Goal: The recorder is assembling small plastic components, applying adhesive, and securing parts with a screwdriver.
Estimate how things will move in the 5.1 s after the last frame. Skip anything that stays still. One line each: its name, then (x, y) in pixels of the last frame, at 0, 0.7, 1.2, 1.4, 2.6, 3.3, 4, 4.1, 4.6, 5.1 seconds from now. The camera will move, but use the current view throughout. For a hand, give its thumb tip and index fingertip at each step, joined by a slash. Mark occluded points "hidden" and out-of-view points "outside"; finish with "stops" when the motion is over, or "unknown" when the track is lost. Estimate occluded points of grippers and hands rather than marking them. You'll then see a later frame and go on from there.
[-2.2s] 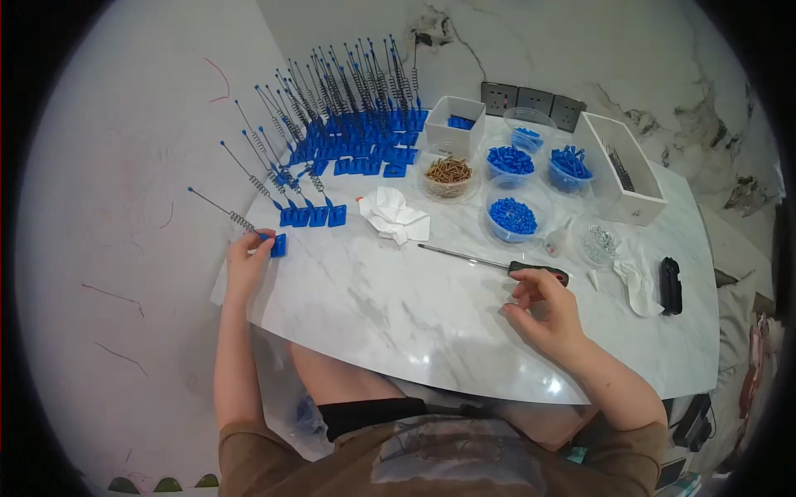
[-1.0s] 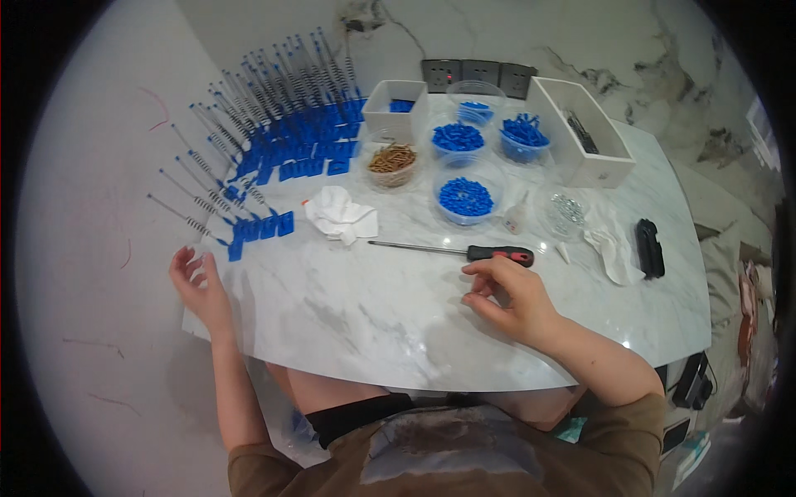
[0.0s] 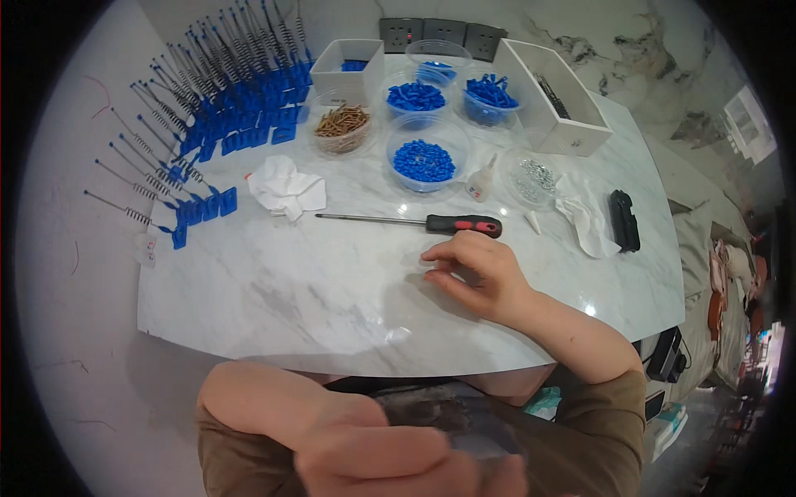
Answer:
left hand: (522, 492)/(510, 474) (345, 75)/(349, 70) (339, 73)/(336, 71) (349, 71)/(345, 69) (397, 259)/(406, 234) (407, 270)/(426, 260) (414, 271)/(431, 260) (412, 272)/(430, 260) (411, 268)/(428, 258) (410, 262)/(431, 235)
right hand: (438, 276)/(436, 258) (426, 280)/(425, 266) (424, 285)/(424, 270) (427, 283)/(427, 267) (506, 218)/(519, 209) (458, 73)/(450, 64) (465, 84)/(453, 79) (462, 83)/(448, 77) (448, 104)/(441, 83) (447, 107)/(434, 88)

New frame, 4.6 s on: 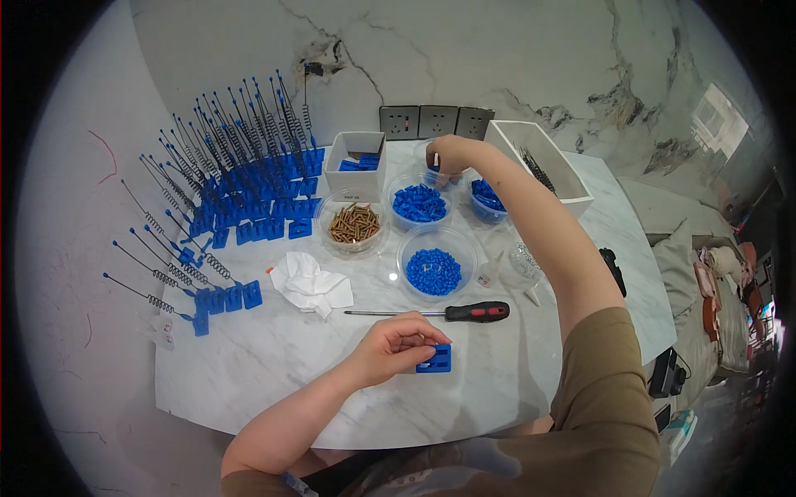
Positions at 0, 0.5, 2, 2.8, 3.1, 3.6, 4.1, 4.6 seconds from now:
blue slotted plastic base: (433, 358) (436, 351) (433, 346) (438, 342) (429, 338) (427, 333) (430, 351) (436, 355)
blue plate with round hole: hidden hidden (451, 208) (430, 265) (449, 325) (445, 341) (443, 328) (426, 323)
left hand: (432, 352)/(445, 342) (429, 347)/(445, 322) (428, 338)/(439, 318) (440, 353)/(442, 322) (433, 349)/(437, 324) (419, 342)/(422, 315) (426, 364)/(422, 337) (417, 349)/(413, 293)
right hand: (441, 189)/(432, 168) (441, 194)/(427, 175) (448, 227)/(446, 188) (426, 286)/(440, 245) (447, 344)/(451, 287) (452, 357)/(447, 328) (449, 356)/(452, 328) (433, 346)/(439, 310)

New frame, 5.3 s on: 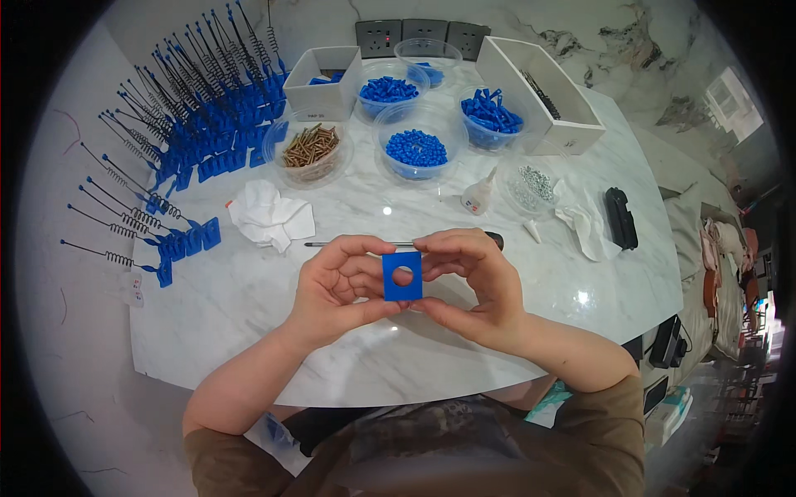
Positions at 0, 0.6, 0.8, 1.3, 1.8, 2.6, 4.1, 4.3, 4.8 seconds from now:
blue plate with round hole: (402, 276) (408, 274) (406, 274) (408, 288) (408, 268) (393, 250) (404, 265) (398, 259) (395, 255)
small white glue bottle: (479, 195) (479, 195) (479, 195) (479, 195) (479, 195) (479, 195) (447, 230) (458, 220) (452, 223)
left hand: (392, 307)/(388, 247) (394, 305)/(391, 246) (390, 297)/(394, 243) (399, 309)/(413, 256) (397, 293)/(406, 236) (388, 283)/(381, 221) (401, 293)/(400, 243) (395, 291)/(392, 234) (392, 286)/(387, 229)
right hand: (425, 303)/(431, 241) (428, 304)/(441, 239) (427, 307)/(436, 244) (415, 308)/(413, 261) (418, 295)/(417, 241) (484, 200)/(520, 142) (450, 250)/(447, 216) (458, 242)/(448, 209) (456, 240)/(454, 208)

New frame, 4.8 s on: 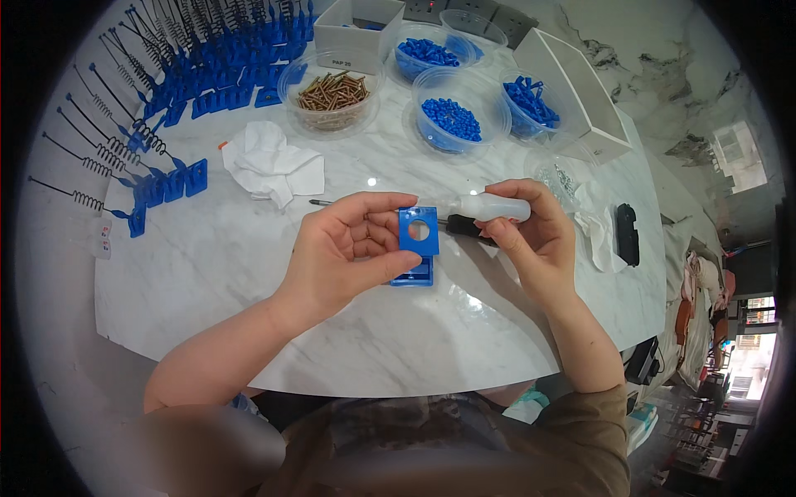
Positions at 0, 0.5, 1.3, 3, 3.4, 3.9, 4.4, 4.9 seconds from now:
blue plate with round hole: (419, 231) (421, 235) (423, 235) (415, 228) (415, 228) (409, 216) stops
small white glue bottle: (491, 207) (490, 221) (488, 224) (502, 213) (499, 216) (506, 212) (496, 219) (500, 218)
right hand: (490, 226)/(491, 192) (490, 239)/(501, 201) (486, 241)/(499, 208) (498, 231)/(511, 195) (495, 232)/(508, 197) (505, 228)/(511, 192) (499, 233)/(505, 199) (499, 235)/(507, 198)

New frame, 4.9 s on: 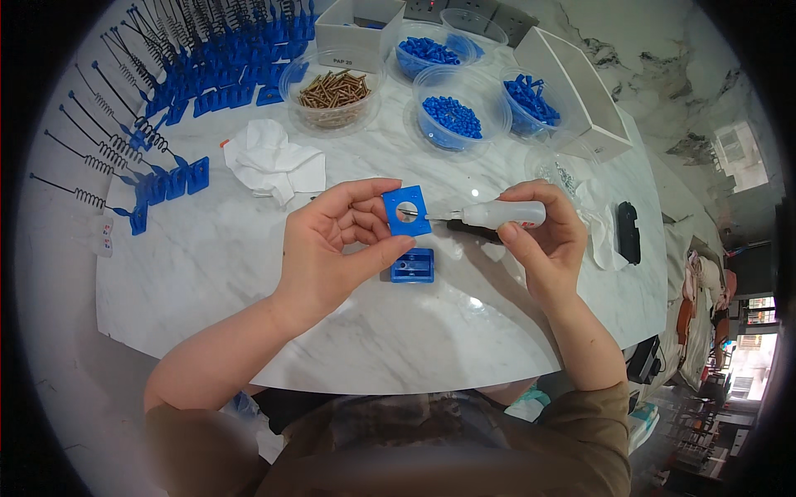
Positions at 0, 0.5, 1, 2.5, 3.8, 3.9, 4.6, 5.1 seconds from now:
blue plate with round hole: (407, 212) (413, 215) (412, 214) (422, 232) (421, 232) (421, 232) (429, 255) (433, 262)
small white glue bottle: (500, 215) (483, 227) (482, 228) (502, 182) (510, 179) stops
left hand: (407, 246)/(398, 185) (412, 252)/(403, 187) (412, 251)/(402, 186) (419, 272)/(411, 207) unknown
right hand: (499, 232)/(507, 195) (483, 245)/(491, 208) (481, 245)/(488, 211) (496, 192)/(504, 169) (498, 195)/(546, 140) (508, 193)/(575, 139) (455, 290)/(471, 214) (448, 296)/(462, 221)

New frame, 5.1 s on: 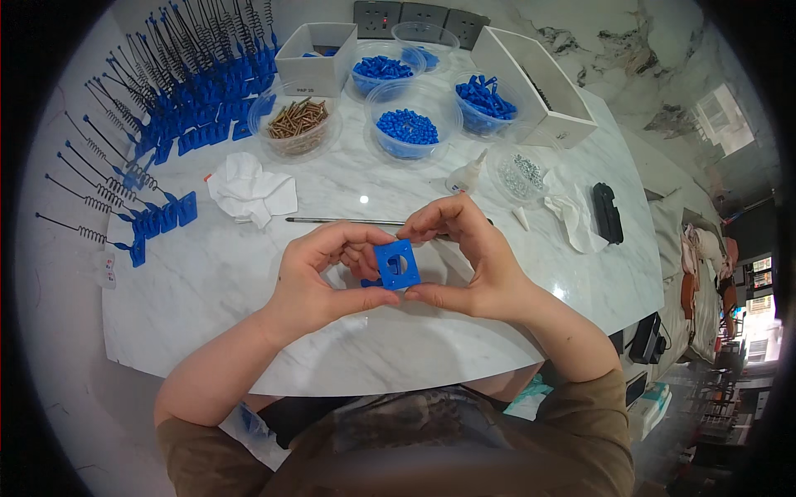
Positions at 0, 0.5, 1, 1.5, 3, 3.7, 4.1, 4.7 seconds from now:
blue slotted plastic base: (374, 278) (374, 278) (374, 278) (374, 278) (374, 278) (374, 278) (387, 274) (380, 256)
blue plate with round hole: (397, 265) (409, 262) (400, 282) (397, 287) (399, 292) (447, 238) (456, 232) (448, 209)
left hand: (391, 300)/(386, 241) (370, 258)/(389, 228) (378, 294)/(409, 249) (382, 304)/(403, 238) (385, 323)/(408, 256) (383, 287)/(386, 237) (376, 294)/(386, 258) (386, 285)/(398, 231)
right hand: (415, 295)/(418, 223) (427, 294)/(436, 214) (420, 313)/(427, 228) (421, 319)/(426, 232) (427, 265)/(390, 295) (479, 219)/(408, 234) (486, 217)/(420, 231) (474, 199)/(421, 211)

